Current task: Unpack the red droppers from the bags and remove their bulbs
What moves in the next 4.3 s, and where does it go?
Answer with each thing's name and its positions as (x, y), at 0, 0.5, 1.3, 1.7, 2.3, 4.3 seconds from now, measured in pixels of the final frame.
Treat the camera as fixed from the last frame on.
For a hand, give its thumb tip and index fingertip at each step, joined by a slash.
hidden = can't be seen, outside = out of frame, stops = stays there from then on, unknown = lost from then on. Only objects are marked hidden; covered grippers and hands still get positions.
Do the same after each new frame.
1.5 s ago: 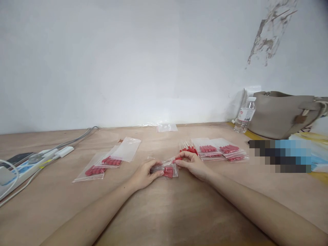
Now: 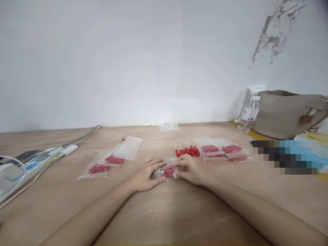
clear zip bag: (164, 170) (165, 173) (168, 175) (164, 171) hidden (126, 151)
bunch of red droppers: (168, 172) (175, 170) (186, 168) (201, 141) (181, 149) (180, 152)
right hand: (175, 175)/(172, 171) (176, 177)/(178, 173) (185, 164)/(186, 162) (202, 139)/(203, 136) (181, 153)/(179, 153) (177, 182)/(174, 174)

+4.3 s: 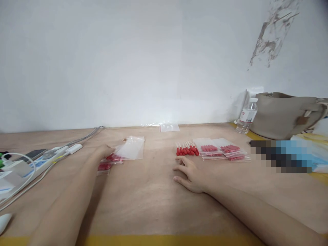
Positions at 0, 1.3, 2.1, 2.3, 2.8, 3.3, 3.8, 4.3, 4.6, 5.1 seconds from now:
clear zip bag: (116, 156) (169, 167) (166, 178) (165, 178) stops
left hand: (116, 144)/(111, 146) (157, 160)/(158, 152) (174, 174)/(180, 170) (173, 174)/(181, 175) (173, 172)/(177, 176) (174, 172)/(179, 175) (173, 172)/(176, 177) (174, 172)/(175, 176) (172, 170)/(174, 175) (172, 169)/(177, 168)
right hand: (177, 179)/(174, 171) (184, 165)/(181, 165) (180, 173)/(180, 175) (180, 173)/(181, 176) (180, 175)/(179, 178) stops

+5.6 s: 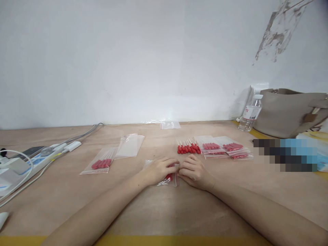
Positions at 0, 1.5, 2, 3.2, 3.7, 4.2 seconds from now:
clear zip bag: (164, 175) (164, 172) (164, 169) (163, 168) (163, 167) (160, 166)
bunch of red droppers: hidden (166, 167) (166, 166) (168, 165) (170, 164) (173, 163)
bunch of red droppers: hidden (166, 177) (166, 173) (167, 171) stops
left hand: (175, 172)/(178, 172) (167, 170)/(171, 160) (162, 175)/(163, 159) (162, 176)/(162, 163) (162, 173)/(161, 163) (159, 172)/(158, 161)
right hand: (180, 172)/(182, 176) (180, 169)/(174, 171) (171, 178)/(168, 164) (172, 168)/(167, 165) (170, 167)/(171, 163) (174, 161)/(177, 157)

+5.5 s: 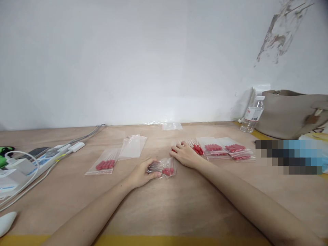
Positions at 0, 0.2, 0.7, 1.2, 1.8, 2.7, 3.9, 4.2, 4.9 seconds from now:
clear zip bag: (162, 167) (162, 167) (162, 168) (163, 169) (165, 173) (160, 172) (155, 175) (131, 148) (131, 148)
bunch of red droppers: (167, 172) (167, 171) (167, 171) (168, 171) (174, 169) (180, 146) hidden hidden hidden
left hand: (161, 174)/(160, 163) (161, 174)/(160, 162) (161, 174)/(160, 162) (161, 176)/(161, 160) (162, 184)/(169, 165) (154, 164)/(157, 159) (148, 164)/(144, 161) (121, 151)/(121, 148) unknown
right hand: (175, 154)/(173, 154) (173, 155)/(173, 154) (173, 154)/(172, 153) (174, 169)/(171, 171) (175, 175)/(174, 168) (181, 146)/(174, 143) (170, 181)/(165, 169) (172, 179)/(169, 170) (171, 179)/(169, 170)

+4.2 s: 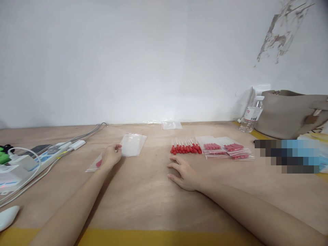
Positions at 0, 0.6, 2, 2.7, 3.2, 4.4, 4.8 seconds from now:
clear zip bag: (97, 163) hidden (184, 169) (187, 175) (188, 178) stops
right hand: (170, 177)/(167, 168) (170, 177)/(167, 167) (178, 178)/(173, 159) (175, 163)/(171, 164) (173, 166)/(174, 170) stops

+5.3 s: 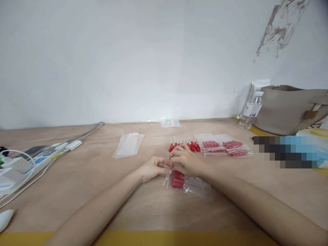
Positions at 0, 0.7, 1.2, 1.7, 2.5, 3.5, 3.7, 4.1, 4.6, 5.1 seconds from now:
clear zip bag: (188, 183) (186, 182) (183, 183) (183, 177) (183, 173) (180, 168) stops
bunch of red droppers: hidden hidden (175, 173) (176, 168) (175, 170) (149, 139) (161, 143) (167, 146) stops
bunch of red droppers: hidden hidden (173, 179) (175, 178) (175, 177) (174, 172) stops
left hand: (173, 174)/(174, 167) (175, 168)/(173, 165) (166, 165)/(167, 162) (166, 166)/(172, 168) (176, 178)/(176, 172) (149, 139)/(151, 136) (164, 148)/(167, 145) (167, 154)/(165, 144) (172, 177)/(176, 169) (171, 177)/(171, 176)
right hand: (172, 168)/(172, 167) (173, 165)/(173, 169) (173, 165)/(172, 168) (184, 175)/(183, 168) (190, 183)/(188, 172) (188, 177)/(187, 169) stops

